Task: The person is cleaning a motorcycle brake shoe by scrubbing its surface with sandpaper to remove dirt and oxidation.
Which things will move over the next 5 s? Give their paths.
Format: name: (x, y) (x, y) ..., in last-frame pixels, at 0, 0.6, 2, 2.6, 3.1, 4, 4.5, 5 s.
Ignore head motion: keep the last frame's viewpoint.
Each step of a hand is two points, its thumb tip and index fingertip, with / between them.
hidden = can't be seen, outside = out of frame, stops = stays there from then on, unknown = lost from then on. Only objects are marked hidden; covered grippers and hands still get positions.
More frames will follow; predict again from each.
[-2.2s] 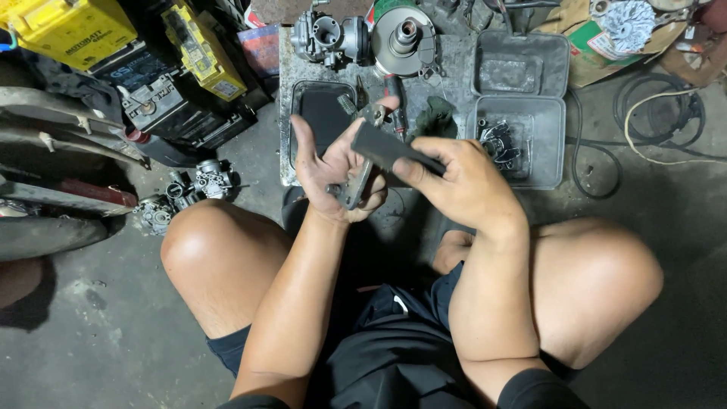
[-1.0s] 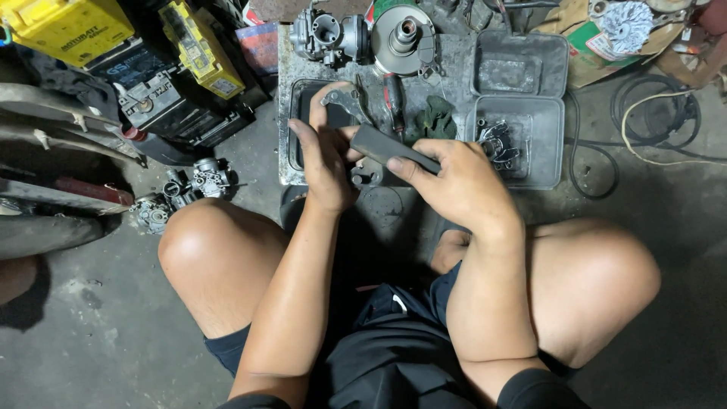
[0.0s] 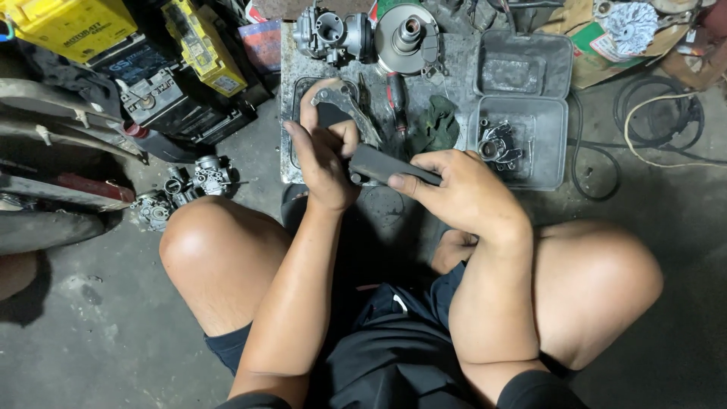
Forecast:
dark flat-backed wire brush: (394, 168) (397, 153) (377, 149) (384, 160) (392, 166) (393, 167) (380, 159) (393, 151)
curved metal brake bracket: (362, 125) (369, 126) (337, 121) (335, 123) (342, 122) (340, 121) (337, 119) (366, 123)
left hand: (279, 125)/(331, 76) (295, 125)/(347, 77) (272, 138)/(285, 86) (267, 143)/(278, 85) (274, 140)/(295, 79) (268, 136)/(290, 81) (268, 142)/(283, 83) (300, 124)/(336, 75)
right hand: (396, 177)/(419, 195) (394, 160)/(417, 184) (378, 160)/(401, 184) (384, 172)/(411, 197) (397, 174)/(414, 197) (395, 174)/(416, 198) (382, 172)/(405, 201) (393, 158)/(416, 188)

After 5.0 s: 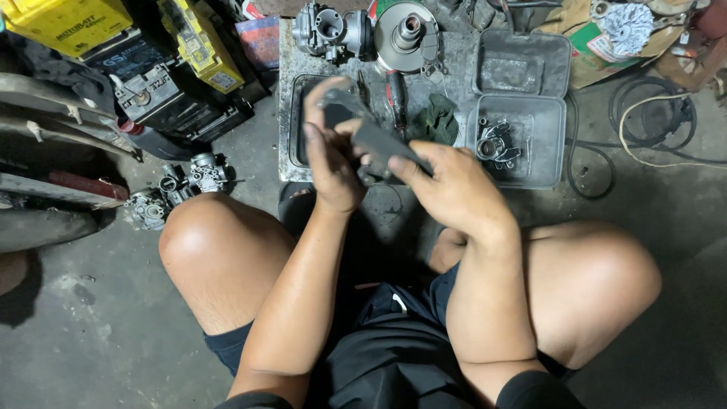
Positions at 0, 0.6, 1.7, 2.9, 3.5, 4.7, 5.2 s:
dark flat-backed wire brush: (393, 149) (410, 128) (421, 123) (415, 127) (413, 128) (395, 167) (401, 153)
curved metal brake bracket: (366, 120) (397, 145) (404, 148) (408, 157) (406, 156) (361, 119) (369, 122)
left hand: (300, 121)/(335, 72) (343, 120)/(383, 85) (352, 130)/(397, 94) (363, 133)/(402, 96) (352, 127)/(408, 97) (284, 122)/(329, 73) (296, 123)/(344, 73)
right hand: (393, 156)/(416, 186) (407, 136)/(424, 171) (428, 132)/(434, 171) (419, 141)/(428, 172) (417, 138)/(427, 174) (402, 182)/(416, 194) (408, 170)/(420, 182)

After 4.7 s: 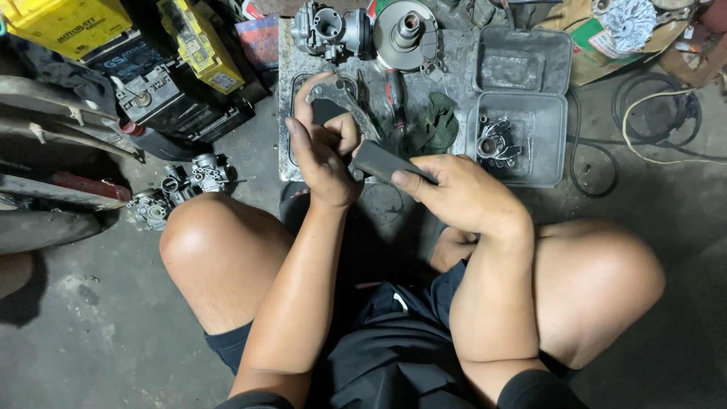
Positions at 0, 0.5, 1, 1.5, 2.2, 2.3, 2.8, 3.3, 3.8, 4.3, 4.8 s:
dark flat-backed wire brush: (395, 166) (402, 152) (417, 117) (453, 108) (449, 110) (448, 108) (460, 106) (487, 95) (459, 100) (440, 102) (430, 93)
curved metal brake bracket: (361, 118) (369, 121) (389, 136) (402, 152) (409, 162) (410, 161) (422, 152) (436, 131) (417, 136) (397, 141) (366, 120)
left hand: (284, 121)/(329, 72) (295, 122)/(344, 72) (322, 124)/(366, 79) (305, 126)/(397, 91) (303, 115)/(419, 122) (306, 111)/(415, 120) (335, 120)/(414, 82) (441, 210)/(408, 80) (407, 196)/(385, 64) (344, 138)/(364, 73) (305, 97)/(374, 91)
right hand: (403, 181)/(416, 193) (409, 169)/(421, 181) (416, 135)/(436, 151) (427, 129)/(427, 138) (419, 134)/(420, 145) (422, 134)/(424, 147) (429, 125)/(428, 135) (453, 94)/(455, 119) (436, 110)/(425, 114) (414, 118)/(405, 127) (411, 114)/(426, 104)

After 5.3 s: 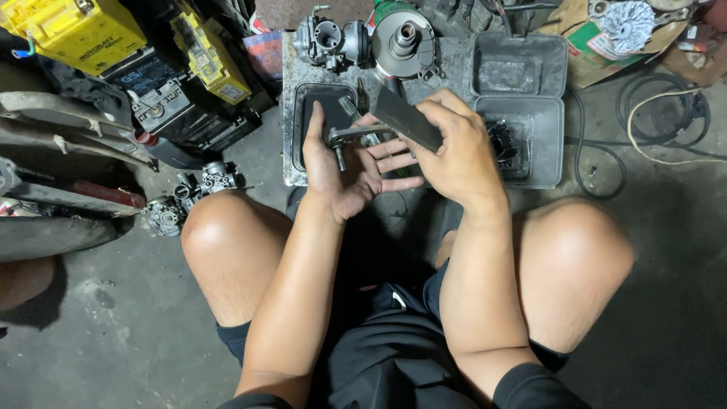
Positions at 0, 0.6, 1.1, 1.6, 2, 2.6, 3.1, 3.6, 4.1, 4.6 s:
dark flat-backed wire brush: (409, 120) (431, 97) (428, 97) (420, 105) (418, 125) (419, 130) (421, 140) (421, 153) (424, 131) (424, 109)
curved metal brake bracket: (363, 132) (388, 109) (386, 111) (375, 110) (400, 139) (399, 143) (397, 136) (390, 128) (411, 145) (428, 150)
left hand: (315, 100)/(382, 110) (417, 166)/(332, 81) (412, 153)/(331, 76) (399, 151)/(327, 80) (410, 176)/(363, 102) (410, 174)/(360, 102) (411, 176)/(366, 104) (412, 171)/(359, 103) (419, 183)/(379, 108) (440, 191)/(397, 115)
right hand: (404, 133)/(409, 127) (411, 127)/(411, 121) (406, 128)/(409, 122) (444, 110)/(422, 99) (425, 136)/(433, 126) (426, 142)/(436, 133) (432, 152)/(435, 146) (433, 161)/(439, 154) (434, 143)/(445, 134) (432, 120)/(434, 126)

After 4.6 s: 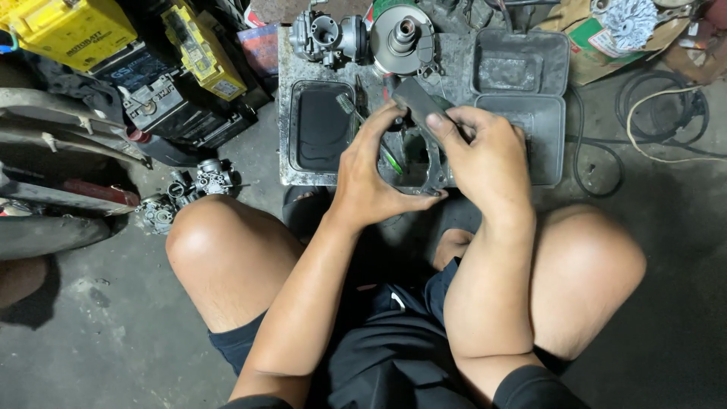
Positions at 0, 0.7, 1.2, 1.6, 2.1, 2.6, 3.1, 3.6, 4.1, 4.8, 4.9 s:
dark flat-backed wire brush: (427, 108) (424, 110) (412, 105) (418, 109) (429, 118) (431, 119) (424, 111) (430, 121) (430, 116) (425, 109) (426, 108)
curved metal brake bracket: (432, 150) (431, 150) (430, 157) (433, 156) (432, 155) (434, 156) (441, 160) (426, 148) (435, 155) (443, 162) (444, 161)
left hand: (443, 192)/(400, 114) (444, 193)/(399, 110) (441, 192)/(402, 111) (442, 195)/(402, 114) (442, 197)/(406, 111) (441, 200)/(411, 113) (448, 205)/(422, 119) (438, 188)/(398, 103) (444, 198)/(406, 112) (452, 209)/(420, 120) (449, 208)/(421, 121)
right hand: (436, 120)/(438, 125) (434, 123)/(436, 127) (421, 116)/(428, 110) (427, 127)/(432, 114) (439, 136)/(447, 125) (441, 136)/(452, 122) (434, 125)/(445, 112) (439, 138)/(450, 124) (442, 131)/(445, 119) (436, 127)/(444, 114) (437, 124)/(449, 110)

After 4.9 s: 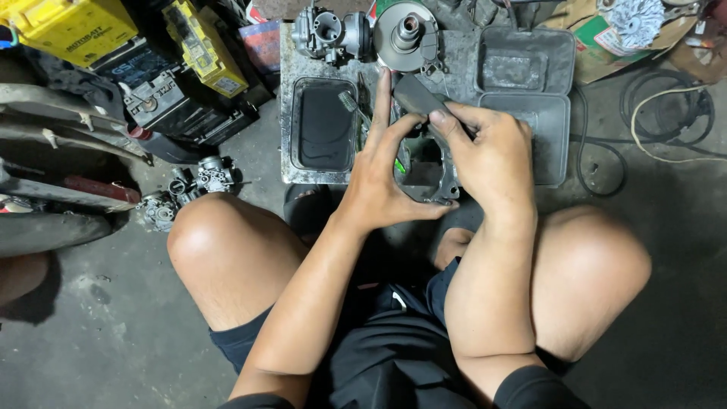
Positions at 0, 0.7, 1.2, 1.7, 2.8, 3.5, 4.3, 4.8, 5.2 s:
dark flat-backed wire brush: (428, 103) (458, 96) (504, 79) (486, 84) (459, 101) (454, 90) (488, 89) (471, 87) (432, 106)
curved metal brake bracket: (445, 158) (444, 163) (446, 122) (438, 123) (421, 123) (435, 144) (403, 136) (376, 120) (369, 121)
left hand: (450, 205)/(423, 117) (444, 221)/(440, 122) (417, 139)/(397, 85) (425, 151)/(417, 163) (406, 154)/(403, 147) (411, 169)/(413, 161) (418, 147)/(406, 130) (387, 122)/(391, 116) (388, 127)/(385, 121)
right hand: (439, 120)/(452, 106) (447, 133)/(442, 123) (464, 94)/(466, 94) (445, 101)/(451, 97) (470, 128)/(467, 84) (469, 110)/(454, 86) (432, 123)/(448, 100) (413, 133)/(433, 102) (440, 114)/(437, 111)

